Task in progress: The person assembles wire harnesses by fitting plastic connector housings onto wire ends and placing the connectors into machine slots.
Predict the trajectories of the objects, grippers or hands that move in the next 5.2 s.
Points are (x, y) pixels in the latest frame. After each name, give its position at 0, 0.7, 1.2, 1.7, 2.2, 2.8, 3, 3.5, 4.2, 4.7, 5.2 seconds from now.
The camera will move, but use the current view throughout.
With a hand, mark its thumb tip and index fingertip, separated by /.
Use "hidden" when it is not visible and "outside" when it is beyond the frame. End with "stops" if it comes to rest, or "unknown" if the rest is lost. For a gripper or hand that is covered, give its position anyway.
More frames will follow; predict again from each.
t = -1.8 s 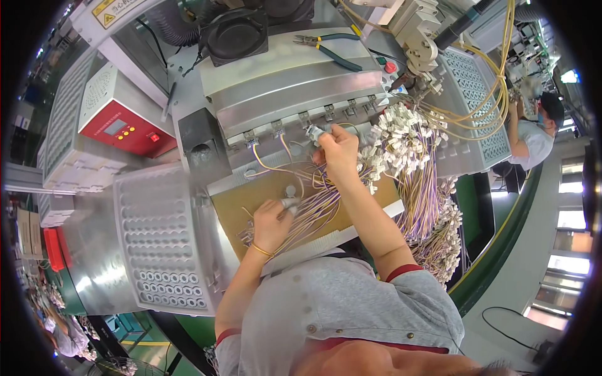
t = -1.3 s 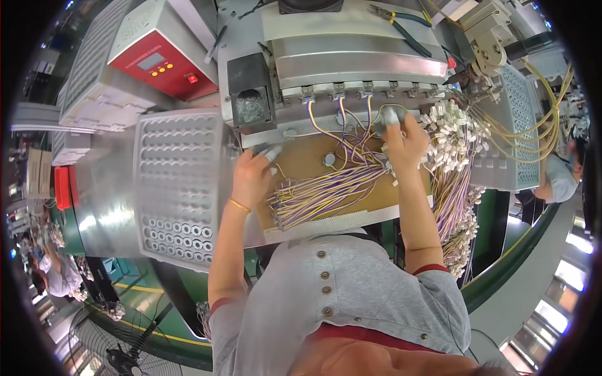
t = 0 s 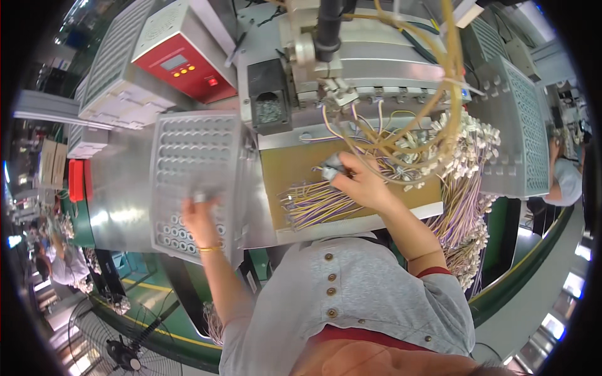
purple and yellow wire harness: (362, 170) (366, 177) (368, 175) (376, 176) (404, 146) (407, 124) stops
purple and yellow wire harness: hidden hidden hidden hidden hidden (374, 167) (350, 177) (354, 169) (360, 175) (360, 176) (423, 147)
left hand: (207, 197)/(200, 184) (324, 188)/(319, 165) (325, 181)/(324, 163) (332, 172)/(337, 157) (329, 180)/(331, 175) (291, 191)/(295, 179) (268, 187)/(264, 175) (174, 214)/(165, 212) (318, 188)/(313, 161) (316, 178)/(319, 165) (344, 186)/(344, 171)
right hand: (328, 174)/(331, 168) (337, 185)/(346, 177) (345, 180)/(354, 174) (351, 174)/(348, 172) (412, 115)/(410, 117) (365, 162)/(368, 158) (333, 188)/(330, 182) (329, 174)/(331, 170) (334, 179)/(341, 177) (334, 185)/(337, 183) (414, 130)/(412, 129)

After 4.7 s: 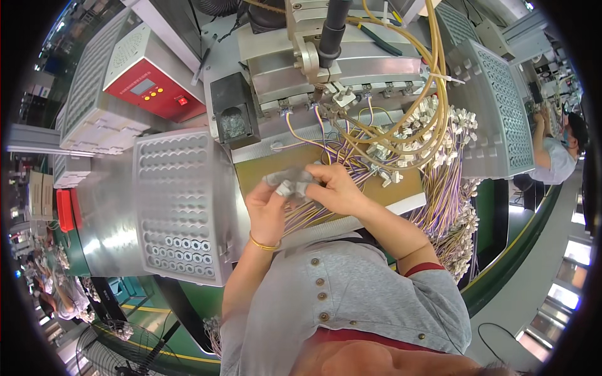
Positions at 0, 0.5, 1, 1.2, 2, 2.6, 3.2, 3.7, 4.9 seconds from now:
purple and yellow wire harness: (329, 179) (394, 141) hidden hidden hidden hidden hidden hidden (370, 127)
purple and yellow wire harness: hidden hidden hidden hidden (318, 191) (348, 185) (337, 181) (338, 181) (389, 125)
left hand: (287, 186)/(288, 173) (319, 190)/(317, 175) (288, 183)/(291, 175) (266, 181)/(271, 167) (258, 205)/(260, 196) (173, 229)/(167, 226) (168, 235)/(158, 231) (295, 198)/(288, 173) (333, 198)/(334, 186)
right hand: (304, 191)/(308, 189) (381, 126)/(379, 125) (393, 104)/(394, 113) (401, 105)/(398, 111) (308, 197)/(297, 184) (335, 199)/(340, 194) (312, 186)/(313, 182) (314, 192)/(318, 186) (373, 157)/(368, 157)

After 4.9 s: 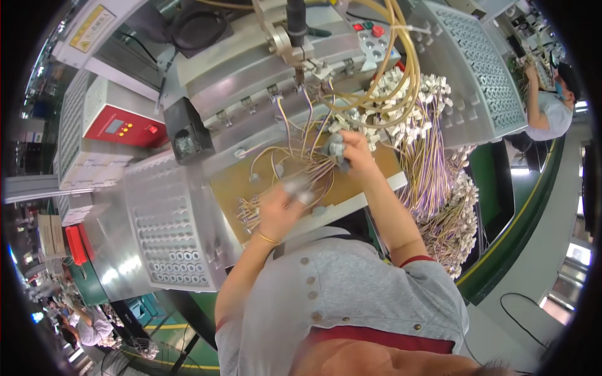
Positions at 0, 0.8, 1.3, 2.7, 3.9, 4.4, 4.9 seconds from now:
purple and yellow wire harness: (325, 164) (304, 182) (300, 183) (304, 178) (357, 126) (362, 116) hidden
left hand: (299, 195)/(297, 182) (263, 197)/(260, 178) (260, 198)/(258, 177) (275, 204)/(265, 180) (262, 182)/(255, 173) (269, 187)/(261, 174) (261, 211)/(260, 196)
right hand: (330, 146)/(326, 147) (289, 189)/(284, 179) (285, 190)/(298, 187) (289, 193)/(303, 185) (363, 89)/(362, 88) (371, 76)/(364, 80) (349, 131)/(349, 131)

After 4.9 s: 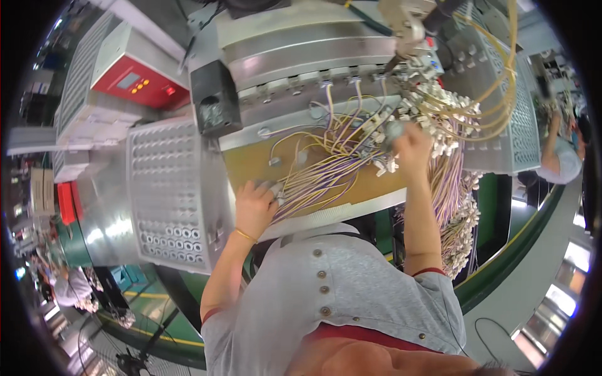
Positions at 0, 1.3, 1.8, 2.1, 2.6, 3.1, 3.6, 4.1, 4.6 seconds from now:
purple and yellow wire harness: hidden (299, 165) (278, 167) (278, 166) (287, 170) (292, 172) (292, 174) (295, 176) (293, 179)
left hand: (276, 199)/(278, 183) (249, 189)/(246, 177) (201, 196)/(191, 184) (174, 236)/(162, 234) (247, 189)/(242, 168) (258, 194)/(249, 169) (261, 195)/(252, 169) (263, 195)/(255, 173) (256, 193)/(254, 177)
right hand: (386, 134)/(385, 134) (301, 171)/(287, 159) (267, 174)/(265, 169) (269, 172)/(268, 167) (266, 180)/(265, 173) (273, 184)/(276, 178) (274, 183)/(280, 178) (279, 188)/(279, 179) (273, 200)/(275, 189)

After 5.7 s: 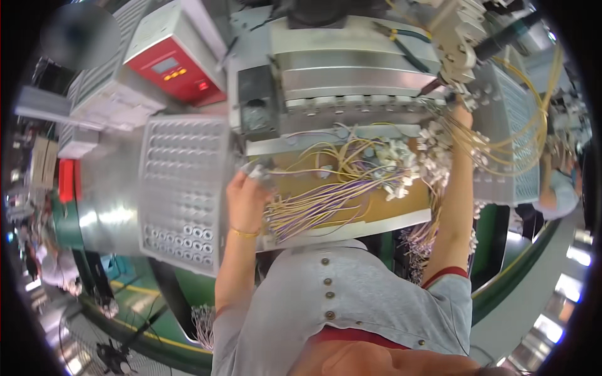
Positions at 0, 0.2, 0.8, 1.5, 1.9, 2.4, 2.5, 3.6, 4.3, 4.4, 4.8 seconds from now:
purple and yellow wire harness: (310, 171) (305, 173) (314, 177) (333, 155) (333, 152) (325, 147) stops
purple and yellow wire harness: hidden hidden hidden hidden hidden (330, 188) (323, 186) (298, 192) (308, 182) (311, 181) (319, 183)
left hand: (255, 173)/(261, 161) (257, 173)/(264, 165) (263, 178)/(267, 167) (311, 201)/(312, 189) (295, 205)/(301, 197) (287, 198)/(289, 188) (281, 196)/(283, 185) (257, 198)/(259, 186) (210, 211)/(203, 198) (248, 197)/(243, 179) (284, 195)/(280, 172)
right hand: (447, 100)/(453, 92) (441, 117)/(450, 105) (291, 181)/(295, 178) (325, 125)/(326, 127) (323, 129)/(322, 121) (467, 308)/(372, 321) (465, 305)/(380, 327) (290, 195)/(284, 183) (296, 182)/(297, 179) (297, 183)/(298, 181) (299, 188)/(301, 184)

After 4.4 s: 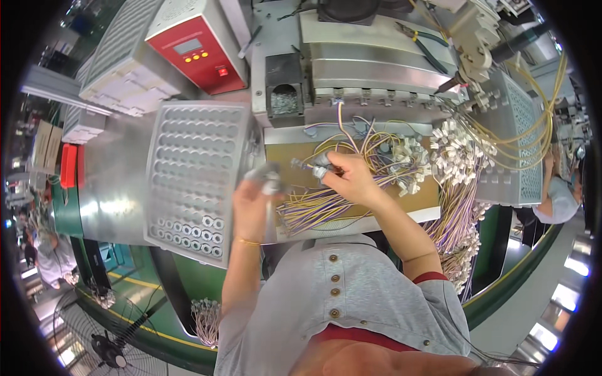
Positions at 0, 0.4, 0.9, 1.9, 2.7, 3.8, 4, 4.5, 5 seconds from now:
purple and yellow wire harness: (339, 169) (350, 171) (351, 170) (371, 141) (367, 129) stops
purple and yellow wire harness: hidden hidden hidden hidden (334, 164) (345, 170) (341, 171) (348, 172) (371, 159)
left hand: (271, 182)/(266, 164) (309, 182)/(306, 159) (304, 166)/(311, 155) (305, 189)/(313, 180) (201, 208)/(193, 200) (307, 185)/(302, 160) (307, 179)/(306, 160) (312, 178)/(313, 160) (329, 172)/(332, 154)
right hand: (321, 172)/(323, 170) (325, 176)/(327, 172) (327, 174)/(329, 173) (374, 112)/(368, 114) (318, 166)/(318, 166) (323, 176)/(325, 171) (321, 183)/(325, 177) (331, 175)/(332, 173) (359, 152)/(353, 148)

